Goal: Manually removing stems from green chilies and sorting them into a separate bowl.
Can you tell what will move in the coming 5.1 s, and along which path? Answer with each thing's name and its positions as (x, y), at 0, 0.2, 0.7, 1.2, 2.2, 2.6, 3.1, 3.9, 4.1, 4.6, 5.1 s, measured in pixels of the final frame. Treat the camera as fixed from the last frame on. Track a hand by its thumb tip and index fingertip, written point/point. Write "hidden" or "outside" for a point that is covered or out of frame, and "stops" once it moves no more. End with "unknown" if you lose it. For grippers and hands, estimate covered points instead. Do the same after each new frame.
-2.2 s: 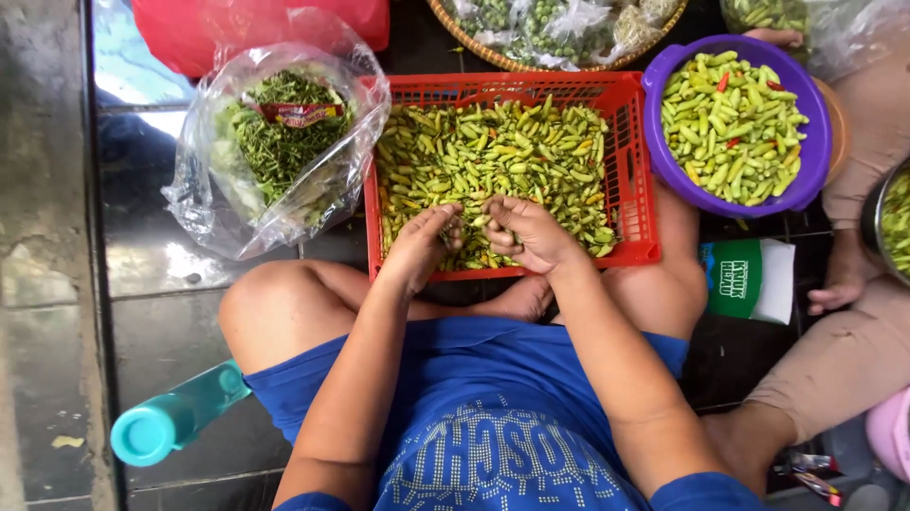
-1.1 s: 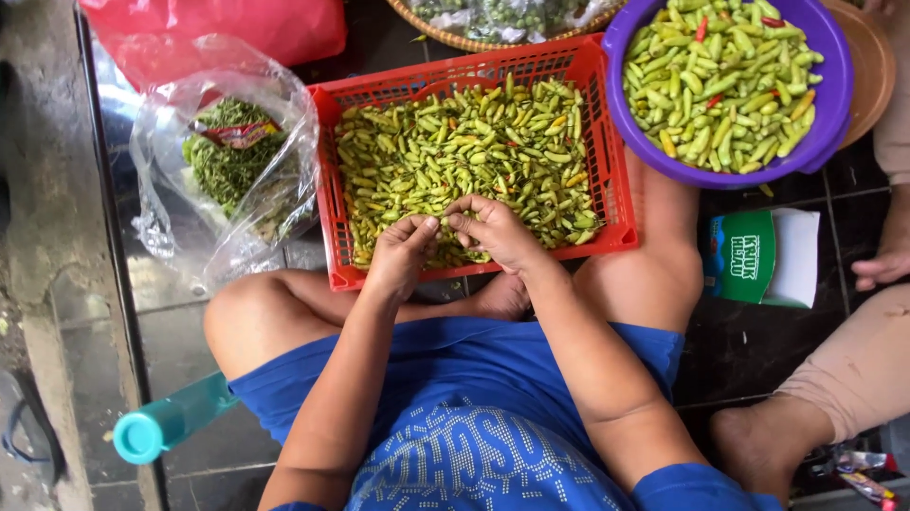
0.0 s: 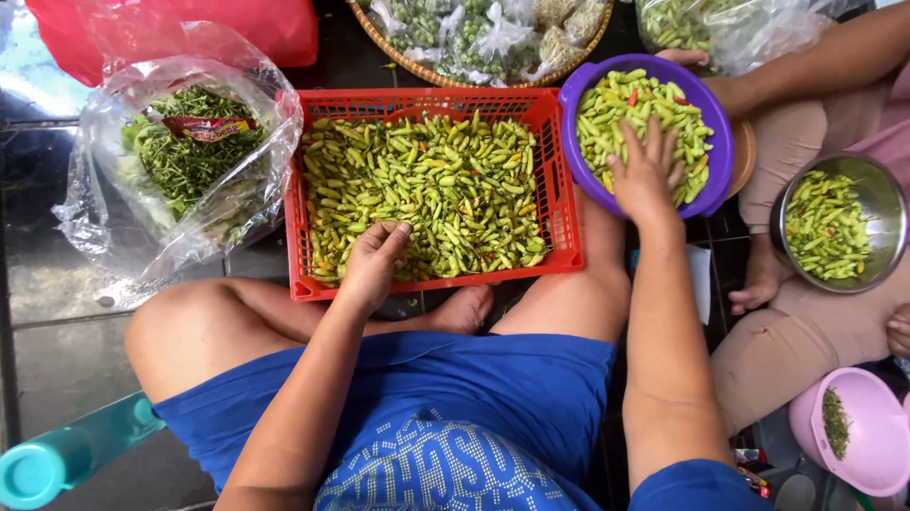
left hand: (405, 225)/(406, 232) (405, 224)/(406, 229) (412, 226)/(411, 229) (185, 154)/(211, 159) (405, 186)/(366, 162) (462, 203)/(430, 177) (481, 239)/(477, 198) (428, 233)/(409, 184) (426, 236)/(432, 195) (426, 230)/(429, 218) (431, 233)/(431, 238)
right hand: (610, 157)/(621, 121) (633, 136)/(643, 108) (614, 169)/(643, 137) (525, 206)/(543, 194) (505, 208)/(503, 197) (508, 207)/(503, 197) (516, 203)/(508, 195) (431, 257)/(432, 236) (434, 254)/(435, 239) (452, 237)/(450, 225) (452, 237)/(443, 228)

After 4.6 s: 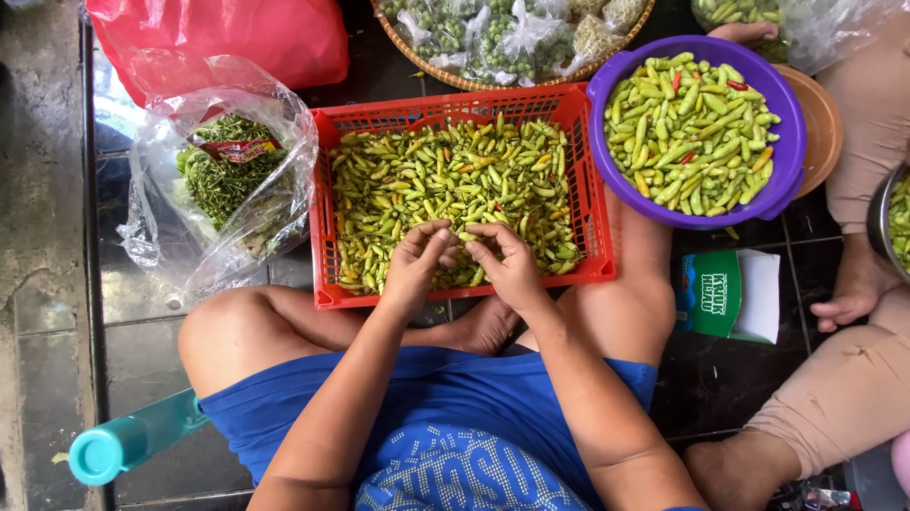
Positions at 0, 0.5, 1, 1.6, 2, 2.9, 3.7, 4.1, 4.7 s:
handful of green chilies: (466, 236) (464, 240) (545, 220) (526, 231) (501, 240) (515, 245) (510, 250) (518, 243) (531, 232)
left hand: (445, 233)/(449, 221) (451, 237)/(451, 242) (412, 221)/(425, 226) (468, 239)/(468, 237) (479, 243)/(482, 242) (464, 238)/(469, 238) (471, 243)/(474, 252) (442, 231)/(448, 236) (477, 240)/(475, 226)
right hand: (468, 241)/(466, 229) (470, 240)/(460, 231) (547, 206)/(544, 202) (496, 224)/(497, 212) (505, 227)/(500, 231) (485, 240)/(482, 234) (479, 246)/(476, 240) (513, 228)/(507, 224) (530, 213)/(519, 211)

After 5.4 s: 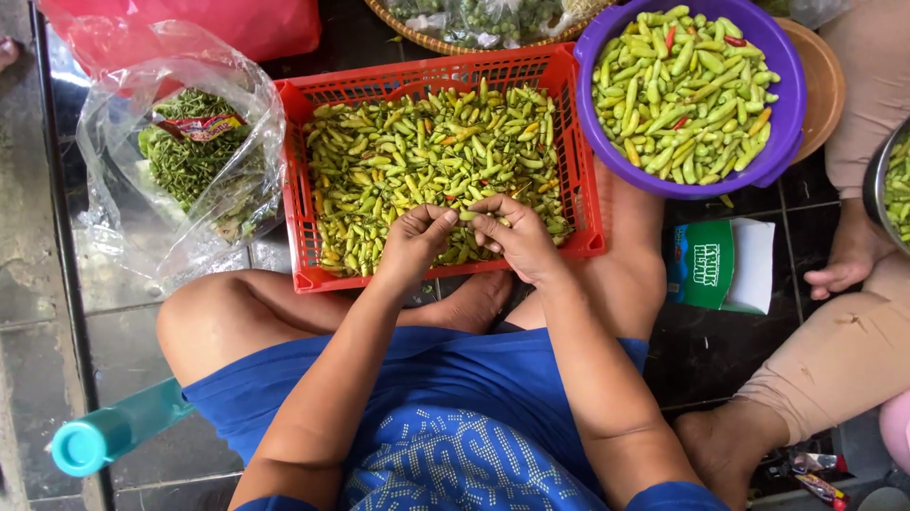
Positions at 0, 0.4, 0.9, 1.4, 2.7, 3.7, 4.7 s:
handful of green chilies: (500, 220) (504, 206) (501, 209) (495, 220) (526, 208) (519, 217) (505, 220)
left hand: (454, 214)/(458, 217) (435, 231)/(445, 230) (471, 245)/(461, 239) (461, 225)/(461, 223) (458, 208)/(465, 214) (488, 172)/(488, 161) (490, 235)/(488, 231)
right hand: (473, 217)/(469, 209) (511, 200)/(507, 192) (504, 200)/(496, 192) (471, 226)/(469, 215) (535, 182)/(521, 188) (535, 172)/(505, 180) (496, 202)/(495, 213)

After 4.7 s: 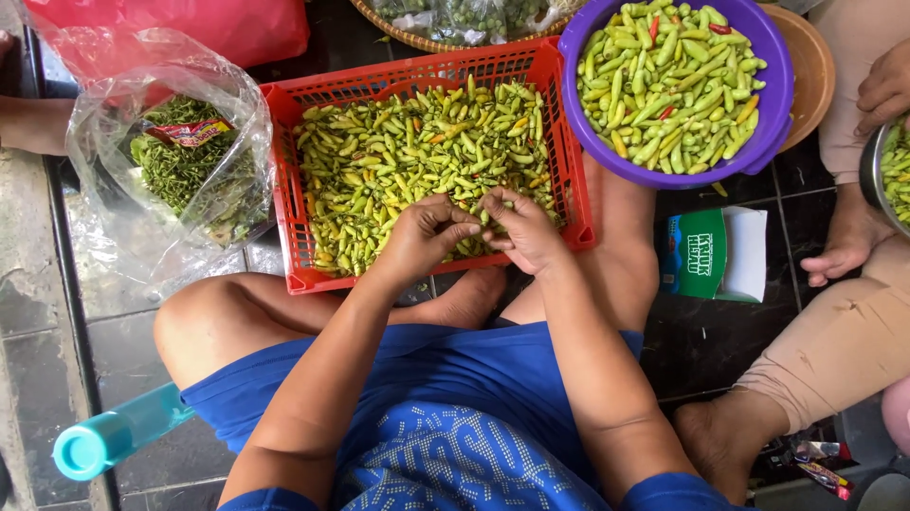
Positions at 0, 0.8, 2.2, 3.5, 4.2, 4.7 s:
handful of green chilies: (493, 213) (519, 208) (501, 207) (491, 206) (490, 217) (482, 221)
left hand: (477, 229)/(476, 225) (465, 233)/(460, 226) (444, 202)/(446, 215) (440, 199)/(443, 208) (447, 207)/(444, 218) (445, 208)/(443, 219)
right hand: (484, 195)/(484, 206) (520, 174)/(508, 178) (475, 214)/(473, 203) (468, 209)/(471, 195) (477, 210)/(464, 202) (456, 226)/(456, 214)

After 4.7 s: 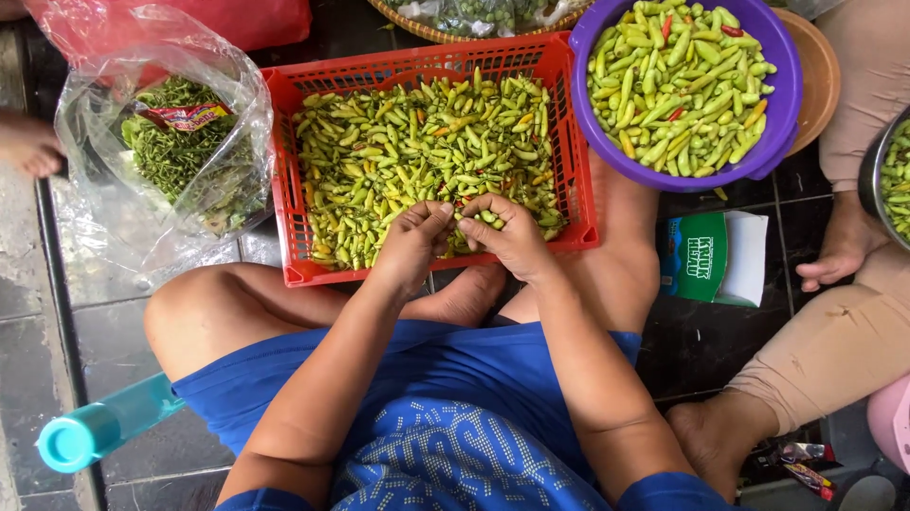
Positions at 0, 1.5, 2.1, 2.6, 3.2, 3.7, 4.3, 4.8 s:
handful of green chilies: (488, 219) (715, 59) hidden hidden hidden hidden hidden hidden
pale green chili: hidden hidden hidden hidden hidden (426, 200) (369, 224) (375, 219)
left hand: (450, 204)/(448, 215) (333, 224)/(330, 218) (319, 207)/(329, 196) (340, 216)/(353, 206) (339, 213)/(353, 205) (361, 216)/(372, 211) (339, 198)/(378, 219) (364, 224)/(374, 222)
right hand: (461, 223)/(461, 211) (692, 64)/(696, 52) (451, 195)/(442, 179) (442, 206)/(436, 190) (443, 202)/(440, 183) (421, 208)/(423, 193) (365, 236)/(370, 213) (373, 228)/(380, 211)

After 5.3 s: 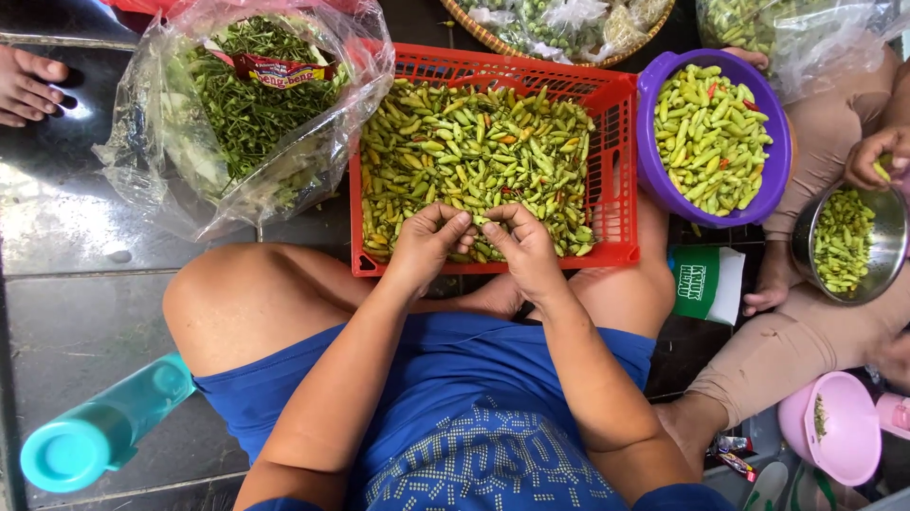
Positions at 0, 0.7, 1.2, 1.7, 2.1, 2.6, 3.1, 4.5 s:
pale green chili: (481, 220) (509, 223) hidden hidden hidden hidden hidden hidden
small green chili: hidden hidden hidden hidden (506, 215) (478, 224) (516, 222) hidden
left hand: (467, 215)/(469, 220) (463, 219)/(467, 226) (436, 210)/(437, 206) (441, 204)/(446, 200) (459, 210)/(462, 210) (467, 214)/(464, 220) (447, 197)/(449, 208) (466, 222)/(467, 228)
right hand: (486, 223)/(487, 214) (521, 225)/(513, 215) (495, 186)/(495, 181) (494, 209)/(496, 199) (499, 227)/(500, 215) (477, 233)/(477, 220) (518, 219)/(511, 212) (474, 238)/(471, 225)

